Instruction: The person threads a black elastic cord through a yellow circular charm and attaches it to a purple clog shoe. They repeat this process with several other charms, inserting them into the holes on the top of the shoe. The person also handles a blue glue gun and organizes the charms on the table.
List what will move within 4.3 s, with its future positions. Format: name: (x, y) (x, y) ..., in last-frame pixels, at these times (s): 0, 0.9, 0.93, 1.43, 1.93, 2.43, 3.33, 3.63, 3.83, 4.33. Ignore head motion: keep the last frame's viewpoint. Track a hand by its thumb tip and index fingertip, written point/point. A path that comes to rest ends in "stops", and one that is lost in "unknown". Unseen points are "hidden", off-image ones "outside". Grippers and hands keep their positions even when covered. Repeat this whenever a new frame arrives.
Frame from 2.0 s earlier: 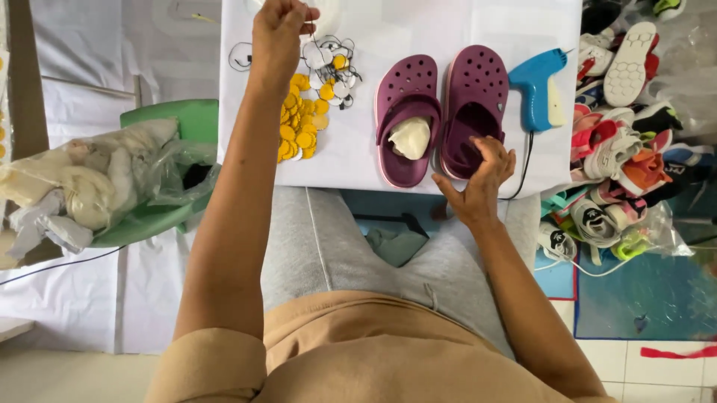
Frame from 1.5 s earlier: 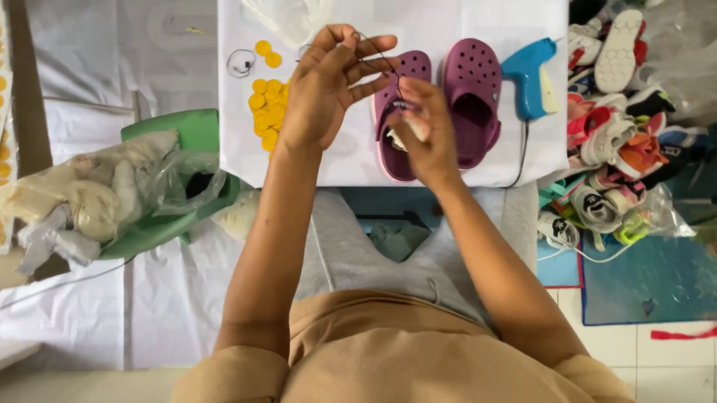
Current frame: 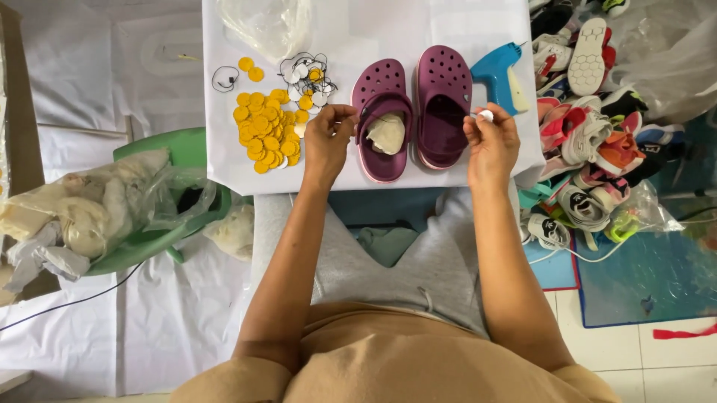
round yellow and white charm on black cord: (484, 115) (432, 151) (434, 150) (462, 138) (428, 131) (395, 125) hidden hidden hidden hidden
left hand: (352, 122)/(358, 115) (390, 125)/(399, 119) (387, 125)/(396, 119) (348, 114)/(356, 109) (416, 126)/(419, 119) (380, 115)/(379, 110) (390, 120)/(380, 95) (388, 124)/(384, 105) (380, 124)/(381, 103) (384, 128)/(384, 106)
right hand: (480, 116)/(490, 106) (428, 160)/(434, 137) (430, 159)/(437, 136) (457, 141)/(463, 127) (418, 108)/(407, 99) (405, 128)/(401, 128) (423, 117)/(420, 119) (416, 123)/(414, 126) (414, 122)/(412, 123) (393, 127)/(391, 125)

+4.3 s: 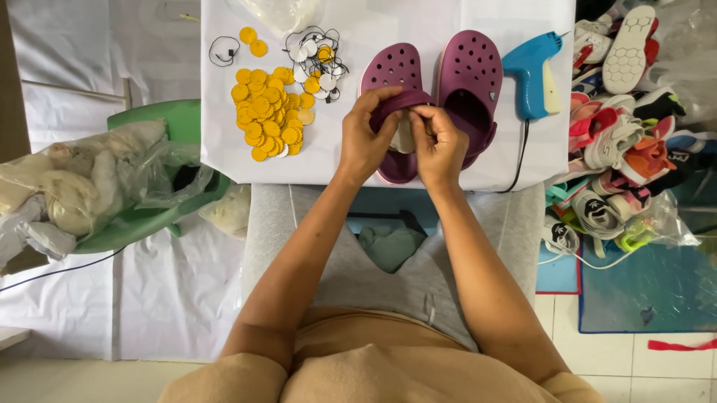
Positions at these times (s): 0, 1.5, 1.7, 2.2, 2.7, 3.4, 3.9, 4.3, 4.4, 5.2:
round yellow and white charm on black cord: hidden hidden hidden hidden hidden (375, 81) (375, 87) (376, 91) (376, 90) (437, 117)
left hand: (401, 115)/(404, 90) (393, 115)/(396, 87) (386, 113)/(391, 91) (389, 110)/(390, 86) (378, 93)/(389, 85) (334, 59)/(338, 54) (340, 61)/(343, 47) (346, 64)/(347, 52) (347, 65)/(348, 53) (364, 71)/(367, 60)
right hand: (412, 115)/(410, 113) (413, 114)/(412, 113) (410, 115)/(410, 112) (412, 113)/(410, 105) (410, 113)/(410, 108) (409, 111)/(409, 100) (411, 117)/(414, 96) (418, 117)/(423, 93) (419, 117)/(424, 94) (438, 120)/(438, 107)

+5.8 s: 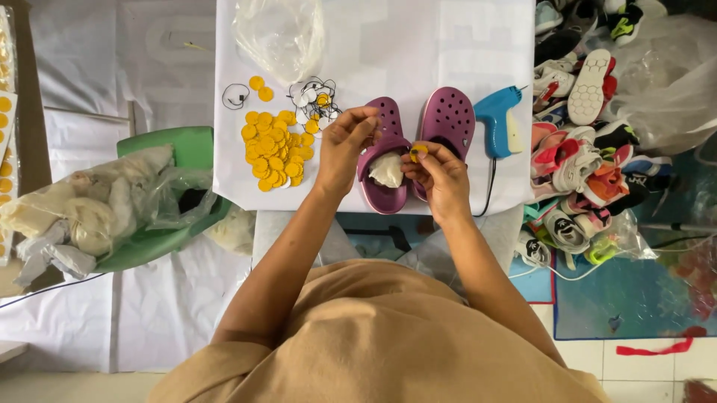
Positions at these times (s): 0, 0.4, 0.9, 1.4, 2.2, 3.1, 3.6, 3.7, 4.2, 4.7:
round yellow and white charm on black cord: (418, 152) (413, 148) (412, 145) (401, 147) (395, 135) (392, 135) (390, 139) (390, 138) (398, 139) (399, 137)
left hand: (372, 120)/(377, 112) (394, 137)/(398, 132) (409, 153)/(409, 140) (389, 130)/(394, 126) (391, 132)/(396, 125) (388, 136)/(388, 123) (389, 142)/(389, 129) (389, 146)/(390, 132) (388, 143)/(390, 135) (393, 147)/(393, 136)
right hand: (421, 153)/(416, 143) (417, 149)/(418, 137) (411, 149)/(414, 138) (405, 156)/(405, 148) (396, 142)/(393, 137) (392, 142)/(391, 143) (390, 144)/(390, 138) (394, 144)/(391, 139) (405, 135)/(401, 137) (403, 134)/(402, 135)

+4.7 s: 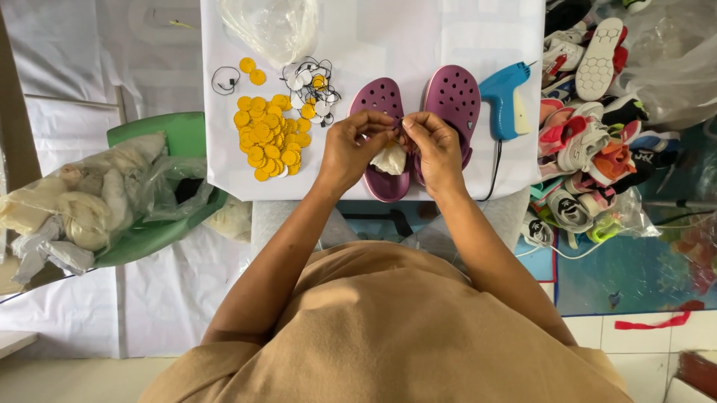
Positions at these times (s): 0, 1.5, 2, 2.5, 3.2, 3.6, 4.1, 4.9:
left hand: (393, 137)/(393, 125) (394, 132)/(394, 126) (390, 130)/(391, 125) (386, 131)/(384, 117) stops

